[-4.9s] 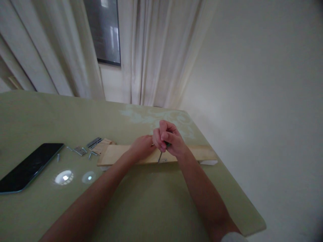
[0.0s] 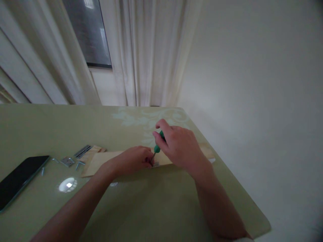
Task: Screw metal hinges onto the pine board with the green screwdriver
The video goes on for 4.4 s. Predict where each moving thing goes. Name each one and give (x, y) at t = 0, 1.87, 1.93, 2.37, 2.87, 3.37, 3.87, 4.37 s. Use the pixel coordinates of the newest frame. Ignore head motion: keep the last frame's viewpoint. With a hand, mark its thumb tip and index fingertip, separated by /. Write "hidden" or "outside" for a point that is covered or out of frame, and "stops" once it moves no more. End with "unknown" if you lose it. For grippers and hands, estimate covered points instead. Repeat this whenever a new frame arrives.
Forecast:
green-handled screwdriver: (159, 144) (156, 145) (157, 144) (153, 142) (151, 142) (156, 141) stops
right hand: (153, 135)/(156, 131) (152, 147)/(137, 136) (151, 146)/(140, 131) (147, 144)/(144, 135) (143, 146)/(144, 137) (146, 141)/(149, 133) (144, 143)/(148, 132) (142, 145)/(145, 131)

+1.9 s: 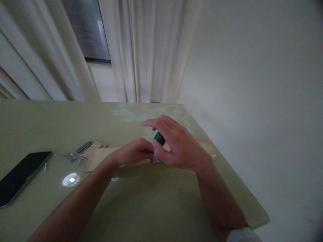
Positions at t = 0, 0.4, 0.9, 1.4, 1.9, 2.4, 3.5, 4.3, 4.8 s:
green-handled screwdriver: (159, 140) (154, 138) (153, 138) (157, 137) (157, 138) (157, 139) (157, 140) (157, 138) (152, 137)
right hand: (153, 142)/(142, 127) (149, 139)/(146, 131) (145, 142)/(145, 133) (148, 137)/(151, 129) (146, 139)/(149, 128) (144, 141)/(147, 127) (141, 140)/(146, 124) (144, 139)/(148, 127) (143, 140)/(149, 131)

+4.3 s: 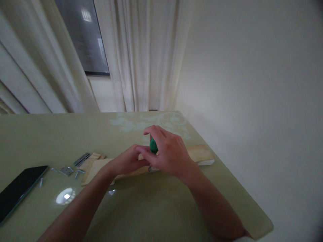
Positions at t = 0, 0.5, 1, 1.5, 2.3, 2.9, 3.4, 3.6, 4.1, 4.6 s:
green-handled screwdriver: (153, 146) (149, 145) (152, 146) (152, 146) (152, 148) (159, 144) (167, 141) (164, 141) (157, 145) (159, 146)
right hand: (141, 148)/(144, 136) (140, 149)/(145, 140) (141, 147)/(143, 134) (140, 148)/(142, 134) (141, 148)/(141, 131) (147, 140)/(147, 129) (155, 132)/(157, 124) (152, 136)/(155, 130) (148, 142)/(149, 136) (153, 143)/(150, 136)

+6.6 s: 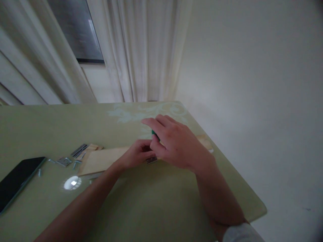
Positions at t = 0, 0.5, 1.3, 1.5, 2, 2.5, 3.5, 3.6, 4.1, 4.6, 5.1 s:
green-handled screwdriver: (155, 136) (157, 134) (157, 143) (161, 137) (161, 134) (162, 133) (160, 134) (160, 132) (156, 132) stops
left hand: (159, 154)/(157, 154) (160, 153)/(160, 154) (160, 157)/(157, 161) (161, 156)/(162, 159) (161, 156)/(162, 159) (161, 156)/(161, 159) (159, 155)/(162, 156) (158, 153)/(162, 155) (158, 153)/(159, 154) (156, 151)/(159, 151) (156, 153)/(158, 156)
right hand: (148, 135)/(144, 125) (145, 133)/(152, 125) (152, 147)/(144, 133) (147, 131)/(158, 131) (151, 128)/(158, 125) (158, 133)/(153, 124) (158, 132)/(149, 125) (157, 135)/(147, 121) (151, 138)/(152, 128) (146, 135)/(156, 128) (148, 134)/(155, 127)

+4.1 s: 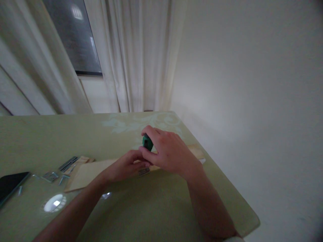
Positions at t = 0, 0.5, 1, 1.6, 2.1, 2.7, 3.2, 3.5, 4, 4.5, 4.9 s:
green-handled screwdriver: (147, 144) (148, 144) (148, 145) (145, 147) (144, 144) (150, 146) (148, 145) (151, 146) (150, 146) (156, 140) (161, 136)
small metal hinge: (144, 171) (144, 171) (144, 171) (144, 171) (144, 171) (144, 171) (144, 171) (144, 171) (144, 171) (143, 178) (146, 178)
right hand: (142, 149)/(144, 139) (138, 147)/(148, 139) (140, 146)/(147, 139) (135, 149)/(147, 139) (136, 147)/(145, 138) (138, 144)/(148, 138) (139, 145)/(149, 139) (140, 146)/(149, 140) (143, 143)/(150, 140) (146, 139)/(155, 137) (150, 134)/(161, 135)

